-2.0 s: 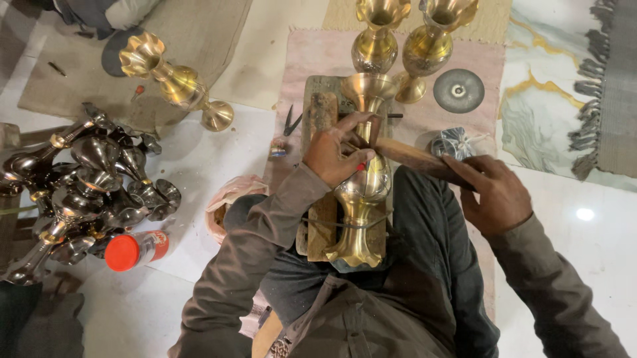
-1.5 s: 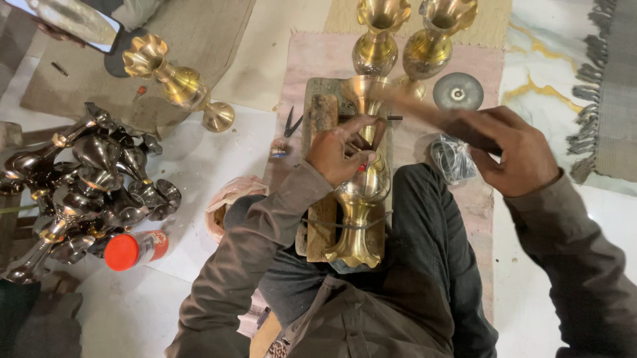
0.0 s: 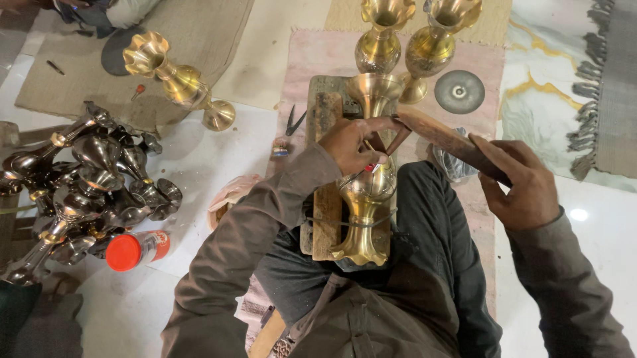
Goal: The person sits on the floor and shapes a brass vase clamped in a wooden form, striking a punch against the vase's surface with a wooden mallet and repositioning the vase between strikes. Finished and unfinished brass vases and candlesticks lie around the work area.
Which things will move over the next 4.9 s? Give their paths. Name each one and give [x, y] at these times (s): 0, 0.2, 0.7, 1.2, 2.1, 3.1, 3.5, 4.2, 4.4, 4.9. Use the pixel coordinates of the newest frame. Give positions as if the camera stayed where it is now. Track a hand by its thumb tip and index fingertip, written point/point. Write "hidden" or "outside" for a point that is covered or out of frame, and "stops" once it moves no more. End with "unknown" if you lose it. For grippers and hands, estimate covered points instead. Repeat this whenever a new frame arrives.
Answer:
wooden mallet stick: [464, 150] [465, 152] [474, 164] [493, 158] [498, 165] [476, 176] [485, 186] [505, 201] [478, 196] [509, 204]
small metal punch: [394, 145] [397, 146] [402, 149] [404, 149] [405, 154] [405, 163] [404, 167] [399, 174] stops
left hand: [384, 162]/[401, 126] [387, 162]/[407, 127] [388, 167]/[410, 133] [396, 167]/[422, 129] [393, 168]/[418, 137] [386, 169]/[418, 147] [383, 173]/[418, 149] [389, 183]/[413, 159] [390, 185]/[415, 159] [385, 182]/[414, 164]
right hand: [483, 177]/[483, 136] [483, 179]/[488, 140] [489, 194]/[493, 151] [492, 192]/[505, 155] [490, 197]/[505, 158] [491, 205]/[499, 171] [491, 209]/[509, 175] [492, 215]/[520, 189] [486, 218]/[498, 190] [490, 219]/[509, 192]

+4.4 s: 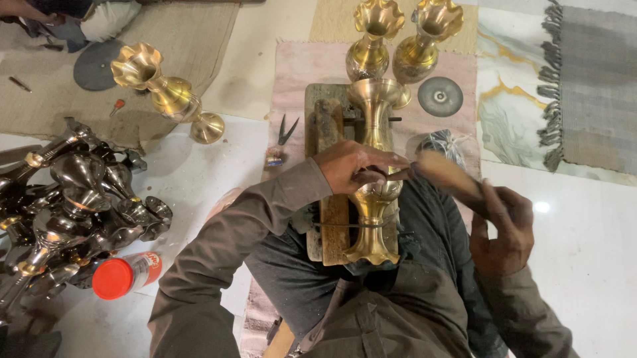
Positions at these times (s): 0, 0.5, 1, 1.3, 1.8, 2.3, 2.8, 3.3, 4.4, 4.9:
wooden mallet stick: [470, 192] [499, 196] [466, 200] [453, 191] [439, 158] [436, 112] [414, 104] [407, 95] [401, 91] [420, 111]
small metal punch: [396, 176] [397, 178] [386, 181] [374, 141] [375, 139] [367, 137] [358, 138] [351, 143] [347, 147] [350, 150]
left hand: [387, 187]/[409, 160] [381, 184]/[408, 165] [376, 188]/[396, 175] [369, 157]/[372, 122] [372, 157]/[372, 123] [365, 154]/[363, 123] [361, 155]/[351, 123] [355, 160]/[343, 129] [351, 163]/[339, 138] [350, 169]/[341, 139]
right hand: [478, 212]/[489, 184] [483, 212]/[499, 185] [488, 214]/[494, 193] [473, 217]/[466, 183] [465, 175]/[443, 145] [461, 128]/[441, 93] [447, 113]/[415, 85] [439, 111]/[406, 89] [440, 112]/[404, 87] [441, 116]/[409, 91]

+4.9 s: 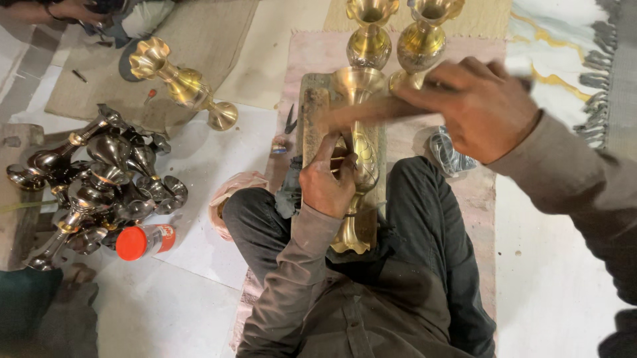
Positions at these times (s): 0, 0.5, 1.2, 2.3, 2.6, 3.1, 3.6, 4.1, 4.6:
wooden mallet stick: [418, 102] [427, 110] [428, 121] [425, 141] [417, 143] [440, 156] [444, 162] [432, 175] [443, 159]
small metal punch: [348, 141] [349, 152] [347, 163] [348, 177] [353, 177] [356, 183] [355, 184] [354, 147] [372, 145]
left hand: [348, 159]/[339, 130] [349, 167]/[341, 135] [352, 170]/[341, 141] [352, 180]/[348, 158] [358, 178]/[353, 157] [361, 181]/[354, 165] [361, 181]/[357, 169] [357, 156]/[363, 129] [367, 161]/[375, 124]
right hand: [442, 107]/[404, 81] [454, 117]/[406, 99] [454, 128]/[406, 109] [448, 145]/[409, 127] [457, 152]/[420, 133] [464, 160]/[428, 147] [472, 170]/[434, 149] [454, 198]/[445, 163] [470, 177]/[449, 145]

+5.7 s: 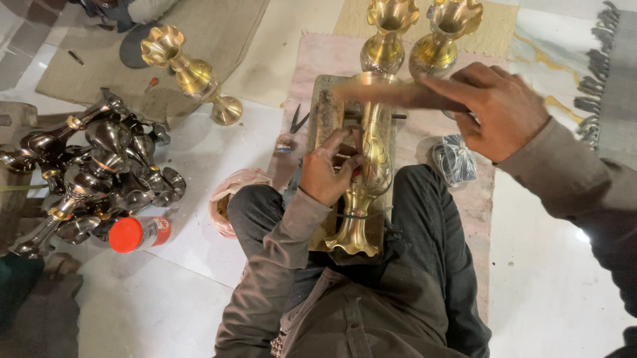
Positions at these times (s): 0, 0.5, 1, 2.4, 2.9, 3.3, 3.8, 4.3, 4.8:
wooden mallet stick: [423, 96] [418, 90] [430, 104] [427, 164] [447, 161] [472, 151] [457, 173] [465, 200] [471, 212]
small metal punch: [357, 143] [356, 150] [352, 154] [365, 150] [385, 149] [392, 152] [402, 160] [405, 176] [409, 182]
left hand: [359, 155]/[353, 125] [354, 162]/[352, 133] [358, 164]/[347, 138] [368, 160]/[369, 131] [380, 164]/[389, 131] [384, 165]/[397, 134] [387, 171]/[411, 146] [371, 178]/[418, 164] [380, 177]/[429, 168]
right hand: [465, 113]/[425, 85] [455, 106]/[426, 72] [454, 123]/[406, 98] [451, 183]/[437, 144] [462, 189]/[456, 149] [474, 181]/[479, 138] [465, 197]/[480, 165] [458, 223]/[481, 191] [449, 235]/[481, 210]

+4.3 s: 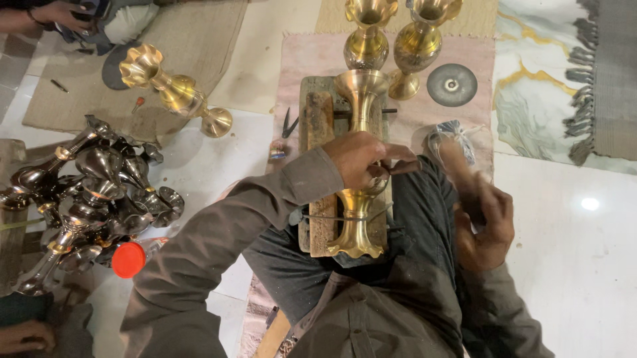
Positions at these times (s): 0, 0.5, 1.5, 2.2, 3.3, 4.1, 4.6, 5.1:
wooden mallet stick: [466, 187] [473, 198] [462, 229] [455, 215] [456, 170] [458, 171] [483, 163] [451, 172]
small metal punch: [402, 169] [407, 175] [407, 187] [404, 162] [380, 165] [386, 168] [387, 172] [371, 157]
left hand: [369, 174]/[414, 155] [378, 172]/[426, 159] [384, 183]/[423, 184] [389, 169]/[420, 152] [368, 174]/[387, 149] [376, 178]/[397, 153] [378, 181]/[396, 156] [367, 166]/[375, 134]
right hand: [461, 211]/[480, 176] [453, 223]/[483, 195] [446, 240]/[470, 217] [439, 238]/[461, 211] [462, 200]/[471, 159] [460, 195]/[467, 157] [464, 198]/[476, 162] [462, 205]/[464, 163]

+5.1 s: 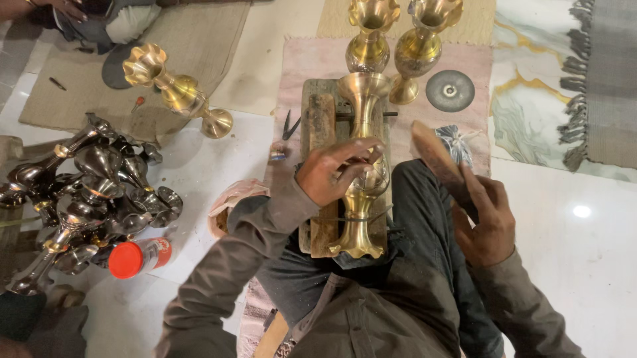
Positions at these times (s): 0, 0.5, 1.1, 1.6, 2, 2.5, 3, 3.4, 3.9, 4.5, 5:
wooden mallet stick: [450, 176] [446, 167] [432, 144] [420, 149] [437, 160] [424, 182] [453, 158] [476, 164] [471, 203] [481, 208] [438, 216]
small metal punch: [371, 159] [358, 167] [353, 174] [351, 181] [355, 178] [375, 159] [375, 164] [388, 165] [403, 176] [405, 179] [404, 187]
left hand: [367, 169]/[376, 137] [364, 176]/[362, 145] [363, 176]/[364, 156] [363, 177]/[361, 166] [361, 181]/[359, 163] [374, 171]/[377, 137] [369, 174]/[382, 150] [374, 172]/[392, 150] [384, 182]/[417, 163] [381, 182]/[415, 167] [379, 184]/[414, 180]
right hand: [460, 208]/[463, 166] [469, 179]/[437, 150] [456, 159]/[416, 132] [447, 166]/[412, 134] [460, 179]/[422, 144] [434, 205]/[434, 169] [469, 189]/[464, 143] [472, 193]/[479, 155] [451, 232]/[477, 200] [446, 234]/[474, 205] [437, 245]/[462, 217]

